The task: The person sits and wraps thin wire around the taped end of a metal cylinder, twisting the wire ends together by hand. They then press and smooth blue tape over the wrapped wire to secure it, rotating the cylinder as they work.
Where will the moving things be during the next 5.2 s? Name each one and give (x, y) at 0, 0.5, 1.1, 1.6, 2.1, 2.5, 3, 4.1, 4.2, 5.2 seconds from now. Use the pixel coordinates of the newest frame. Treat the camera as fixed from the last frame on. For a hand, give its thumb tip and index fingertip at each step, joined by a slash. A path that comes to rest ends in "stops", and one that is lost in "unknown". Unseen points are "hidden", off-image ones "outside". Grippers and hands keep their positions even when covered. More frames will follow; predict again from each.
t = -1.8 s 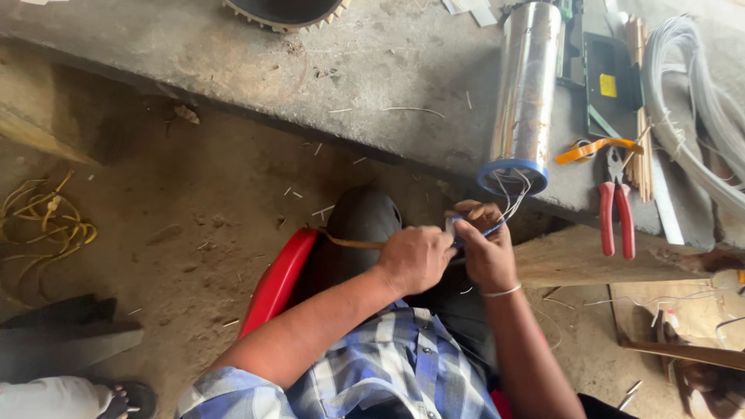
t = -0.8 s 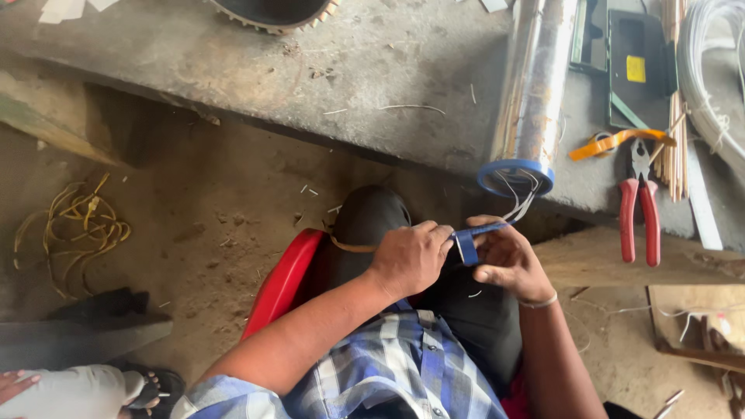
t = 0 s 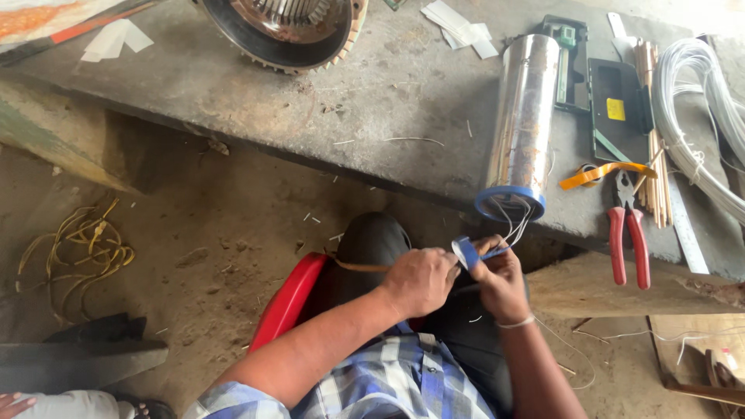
roll of blue tape: (466, 253) (467, 268) (475, 269) (475, 264) (465, 240) (463, 249) (465, 256) (472, 257) (472, 259) (466, 246)
brown cable with blue-taped joint: (387, 268) (381, 267) (385, 265) (387, 261) (388, 272) (389, 286) (393, 278) (395, 258) stops
left hand: (459, 270)/(453, 266) (452, 265)/(446, 258) (460, 264)/(452, 259) (464, 263)/(454, 260) (460, 272)/(452, 267) (468, 277)/(453, 278) (463, 280)/(456, 277) (465, 257)/(457, 258) stops
right hand: (471, 266)/(480, 251) (480, 293)/(475, 250) (484, 292)/(481, 250) (478, 279)/(478, 252) (520, 246)/(506, 240) (506, 238)/(502, 244) (470, 242)/(472, 230) (480, 282)/(480, 248) (484, 292)/(481, 248) (481, 274)/(480, 252)

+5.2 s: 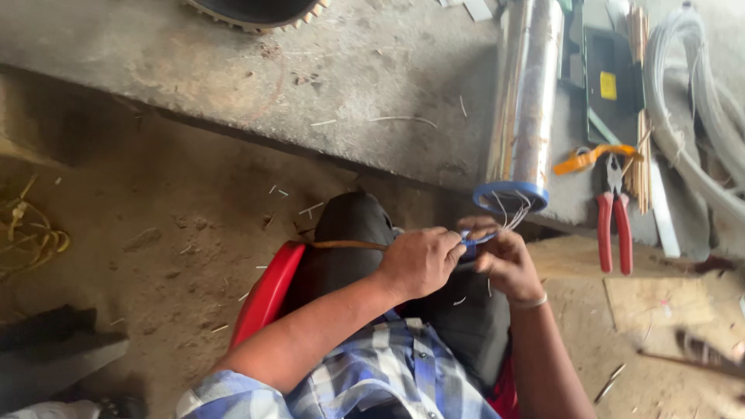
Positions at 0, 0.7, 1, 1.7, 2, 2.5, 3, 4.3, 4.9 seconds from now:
roll of blue tape: (468, 248) (467, 227) (461, 228) (461, 228) (461, 228) hidden hidden hidden (460, 218)
brown cable with blue-taped joint: (382, 248) (386, 248) (389, 265) (387, 253) (385, 234) (385, 234) (385, 234) (385, 234) (382, 227)
left hand: (463, 251)/(453, 252) (465, 253)/(457, 246) (467, 267)/(461, 254) (460, 259)/(450, 251) (466, 220)/(456, 191) (481, 200)/(495, 134) (484, 207)/(499, 133) (478, 194)/(501, 135) (457, 234)/(445, 217)
right hand: (473, 265)/(472, 242) (519, 236)/(502, 232) (507, 218)/(499, 220) (501, 236)/(493, 228) (488, 252)/(483, 250) (463, 258)/(465, 249) (496, 213)/(566, 177) (536, 181)/(555, 182) (485, 241)/(484, 228)

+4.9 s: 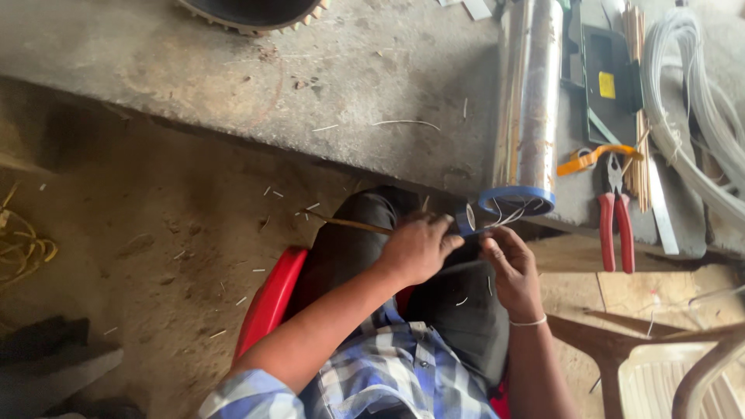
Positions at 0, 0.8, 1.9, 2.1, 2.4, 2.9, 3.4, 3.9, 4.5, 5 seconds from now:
roll of blue tape: (466, 221) (479, 248) (483, 248) (489, 243) (493, 244) (499, 245) (497, 244) (497, 242) (480, 230) (496, 240)
brown cable with blue-taped joint: (387, 232) (396, 242) (393, 246) (398, 250) (404, 252) (393, 244) (397, 245) (400, 242) stops
left hand: (462, 237)/(448, 219) (468, 244)/(461, 245) (477, 246)/(468, 247) (477, 249)/(468, 251) (484, 258)/(471, 258) (481, 247)/(475, 247) (482, 249)/(475, 252) (485, 242)/(477, 245) (493, 254)/(477, 258) (488, 246)/(477, 251)
right hand: (488, 242)/(487, 228) (480, 259)/(481, 233) (484, 262)/(479, 236) (485, 258)/(489, 230) (491, 228)/(490, 215) (507, 262)/(496, 231) (492, 255)/(494, 231) (494, 254)/(490, 231) (495, 227)/(484, 215) (492, 254)/(493, 229)

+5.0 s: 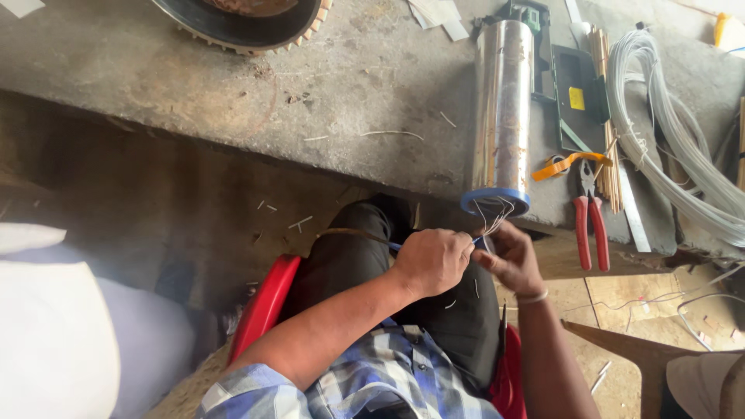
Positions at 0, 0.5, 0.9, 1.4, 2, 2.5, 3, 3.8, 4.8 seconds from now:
roll of blue tape: (481, 243) (473, 229) (480, 235) (501, 270) (537, 254) (569, 239) (562, 198) stops
brown cable with blue-taped joint: (390, 243) (392, 246) (392, 243) (395, 243) hidden hidden (375, 234) (391, 235) (395, 217)
left hand: (472, 248)/(462, 252) (479, 254)/(470, 256) (473, 240)/(467, 231) (490, 222)/(483, 217) (499, 205)/(491, 207) (473, 213)/(454, 189) (469, 188)/(504, 162) (482, 231)/(491, 203) (460, 255)/(465, 222)
right hand: (478, 257)/(478, 233) (485, 227)/(474, 218) (488, 245)/(480, 224) (472, 250)/(482, 230) (460, 269)/(475, 260) (518, 211)/(555, 183) (520, 195)/(529, 178) (516, 197)/(527, 178) (495, 212)/(500, 205)

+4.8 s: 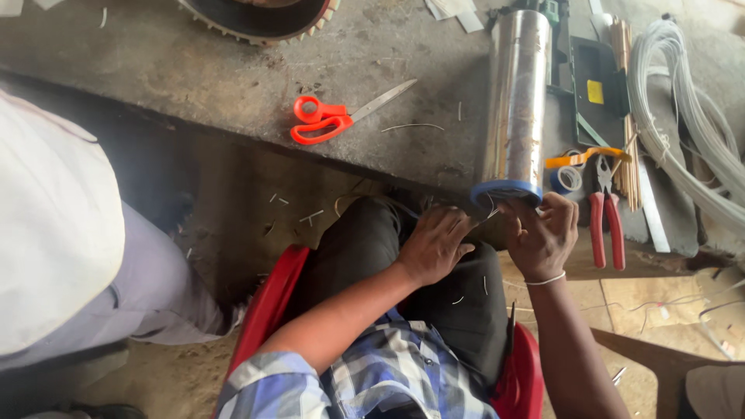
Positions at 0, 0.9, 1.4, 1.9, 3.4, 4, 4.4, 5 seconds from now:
brown cable with blue-taped joint: (404, 209) (403, 207) (404, 204) (407, 211) (409, 207) (410, 208) (438, 211) (409, 240)
left hand: (469, 249)/(475, 215) (483, 214)/(488, 200) (483, 208)/(482, 203) (482, 194)/(464, 151) (482, 196)/(470, 136) (485, 196)/(470, 135) (449, 219)/(439, 187) (472, 215)/(480, 211)
right hand: (506, 206)/(512, 199) (507, 211)/(508, 204) (500, 209)/(508, 204) (494, 203)/(506, 199) (522, 182)/(532, 172) (502, 194)/(549, 164) (510, 196)/(544, 164) (505, 195)/(542, 163)

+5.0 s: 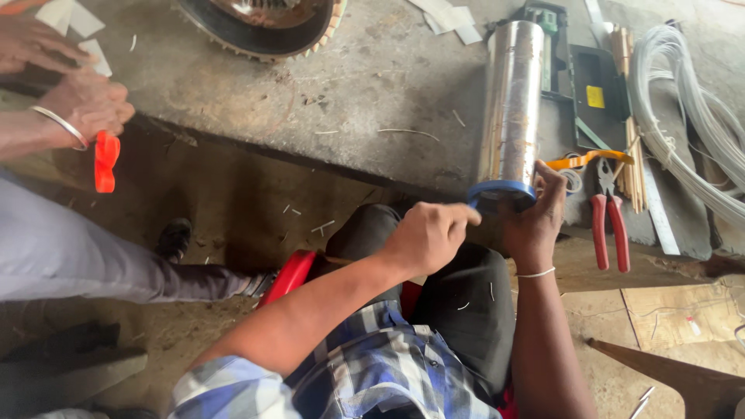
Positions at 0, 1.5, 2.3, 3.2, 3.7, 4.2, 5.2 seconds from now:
brown cable with blue-taped joint: (407, 242) (461, 267) (353, 238) (349, 235) (367, 220) (385, 204) (387, 204)
left hand: (468, 216)/(476, 212) (475, 186)/(507, 143) (473, 192)/(511, 147) (481, 185)/(531, 146) (478, 189)/(529, 151) (464, 211)/(465, 155) (456, 204)/(472, 147)
right hand: (505, 198)/(540, 166) (502, 239)/(505, 224) (521, 195)/(534, 212) (529, 192)/(540, 163) (496, 205)/(513, 198) (491, 201)/(515, 197) (489, 202)/(518, 188)

